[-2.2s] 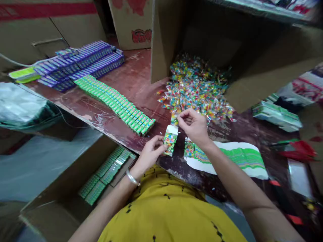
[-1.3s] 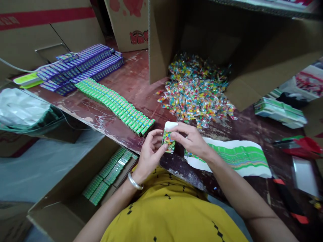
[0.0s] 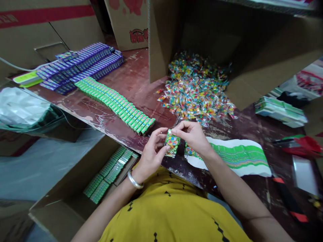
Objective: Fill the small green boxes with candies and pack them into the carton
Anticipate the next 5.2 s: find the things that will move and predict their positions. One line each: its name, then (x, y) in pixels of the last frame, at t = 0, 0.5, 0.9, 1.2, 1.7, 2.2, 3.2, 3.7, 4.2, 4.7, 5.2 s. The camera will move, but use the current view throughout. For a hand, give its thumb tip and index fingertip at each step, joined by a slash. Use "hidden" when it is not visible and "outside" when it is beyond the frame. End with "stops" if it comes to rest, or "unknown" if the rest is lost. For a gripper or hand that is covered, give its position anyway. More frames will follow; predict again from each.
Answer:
small green candy box: (172, 143) (168, 141) (152, 123) (152, 127) stops
small green candy box: (190, 147) (190, 147) (190, 147) (190, 147) (190, 147) (185, 151) (176, 145) (178, 146) (179, 150) stops
left hand: (171, 147)/(168, 131) (168, 142)/(163, 129) (154, 127)/(152, 117) (186, 154)/(182, 136) (191, 155)/(185, 143) (186, 156)/(189, 145) (178, 145)/(178, 140) (177, 146)/(174, 131) (179, 150)/(180, 140) (178, 149)/(175, 139) (178, 151)/(180, 136)
right hand: (172, 131)/(175, 134) (167, 153)/(167, 130) (196, 132)/(194, 127) (193, 137)/(190, 133) (198, 135)/(197, 135) (194, 136)/(191, 130) (182, 144)/(183, 132) (183, 141)/(185, 131) (185, 140)/(183, 143) (180, 141)/(184, 141) (182, 138)/(185, 143)

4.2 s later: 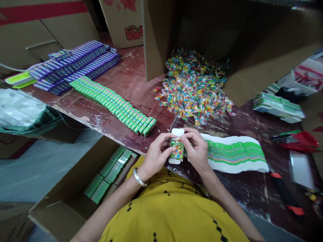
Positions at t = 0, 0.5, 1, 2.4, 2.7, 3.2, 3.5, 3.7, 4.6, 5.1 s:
small green candy box: (177, 148) (175, 149) (177, 150) (172, 137) (176, 139) (175, 141) (176, 145) stops
wrapped candy packet: hidden hidden hidden (196, 123) (182, 133) hidden hidden hidden hidden hidden
left hand: (177, 148)/(177, 138) (176, 148)/(173, 137) (176, 150)/(177, 134) (170, 145)/(170, 137) (174, 148)/(174, 140) (176, 146)/(171, 132) (179, 150)/(176, 137) (179, 148)/(173, 136) (174, 150)/(173, 132) (176, 151)/(176, 135)
right hand: (183, 138)/(181, 141) (178, 140)/(182, 139) (180, 136)/(183, 141) (200, 122)/(198, 119) (187, 130)/(183, 129) (185, 131)/(181, 126) (180, 138)/(179, 138) (180, 136)/(181, 133) (176, 134)/(179, 138) (180, 137)/(181, 140)

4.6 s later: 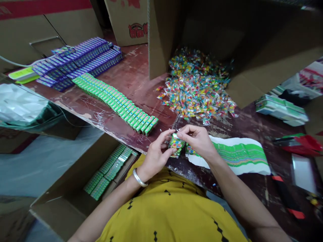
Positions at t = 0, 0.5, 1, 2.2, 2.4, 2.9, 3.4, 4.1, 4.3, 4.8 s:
small green candy box: (177, 145) (178, 147) (173, 146) (167, 145) (164, 141) (162, 138) (156, 127) stops
left hand: (176, 149)/(176, 132) (177, 151)/(178, 135) (174, 148)/(172, 135) (168, 144)/(165, 134) (166, 142)/(159, 133) (163, 143)/(163, 134) (148, 138)/(144, 137) (150, 138)/(148, 140) stops
right hand: (179, 134)/(181, 138) (182, 137)/(183, 140) (181, 138)/(174, 139) (170, 156)/(167, 135) (168, 156)/(168, 127) (169, 138)/(162, 134) (162, 127)/(159, 117) (160, 128)/(153, 120) (160, 128)/(154, 122) (160, 125)/(159, 124)

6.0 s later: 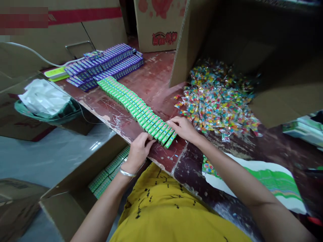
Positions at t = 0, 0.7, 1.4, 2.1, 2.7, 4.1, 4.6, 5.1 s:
row of green boxes: (135, 107) (137, 110) (143, 109) (142, 111) (145, 112) (138, 111) (138, 113) (140, 113)
left hand: (155, 141)/(152, 142) (129, 115)/(118, 111) (129, 111)/(122, 107) (133, 125)/(126, 117) (143, 125)/(134, 118) (112, 98)/(108, 95) (108, 90)/(106, 86) (105, 78)/(98, 77)
right hand: (168, 123)/(166, 127) (159, 97)/(145, 100) (170, 108)/(154, 107) (163, 102)/(151, 102) (162, 105)/(149, 106) unknown

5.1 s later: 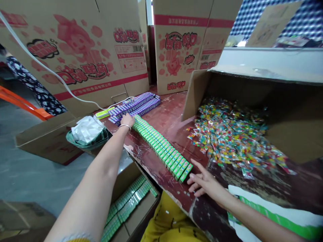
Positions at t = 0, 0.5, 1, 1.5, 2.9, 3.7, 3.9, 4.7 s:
row of green boxes: (157, 143) (162, 147) (168, 153) (168, 153) (171, 158) (140, 175) (122, 189) (108, 205)
left hand: (135, 117)/(130, 116) (137, 121)/(135, 121) (143, 127)/(137, 127) (142, 122)/(139, 128) (148, 139)/(140, 131) (102, 172)/(91, 165) (82, 198)/(71, 195) (70, 228)/(61, 230)
right hand: (190, 174)/(193, 161) (186, 169)/(186, 160) (196, 178)/(197, 166) (195, 175)/(197, 164) (199, 171)/(197, 165) (171, 173)/(166, 163) (148, 177)/(144, 169) (129, 186)/(126, 178)

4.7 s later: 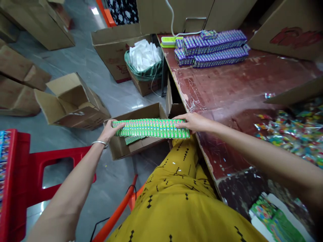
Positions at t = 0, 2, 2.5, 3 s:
row of green boxes: (151, 128) (147, 132) (149, 134) (147, 137)
left hand: (125, 125)/(119, 121) (132, 139)/(130, 142) (133, 142)/(132, 143) (138, 142)/(131, 145)
right hand: (176, 127)/(172, 119) (156, 124)/(155, 120) (157, 125)/(155, 124) (156, 127)/(157, 126)

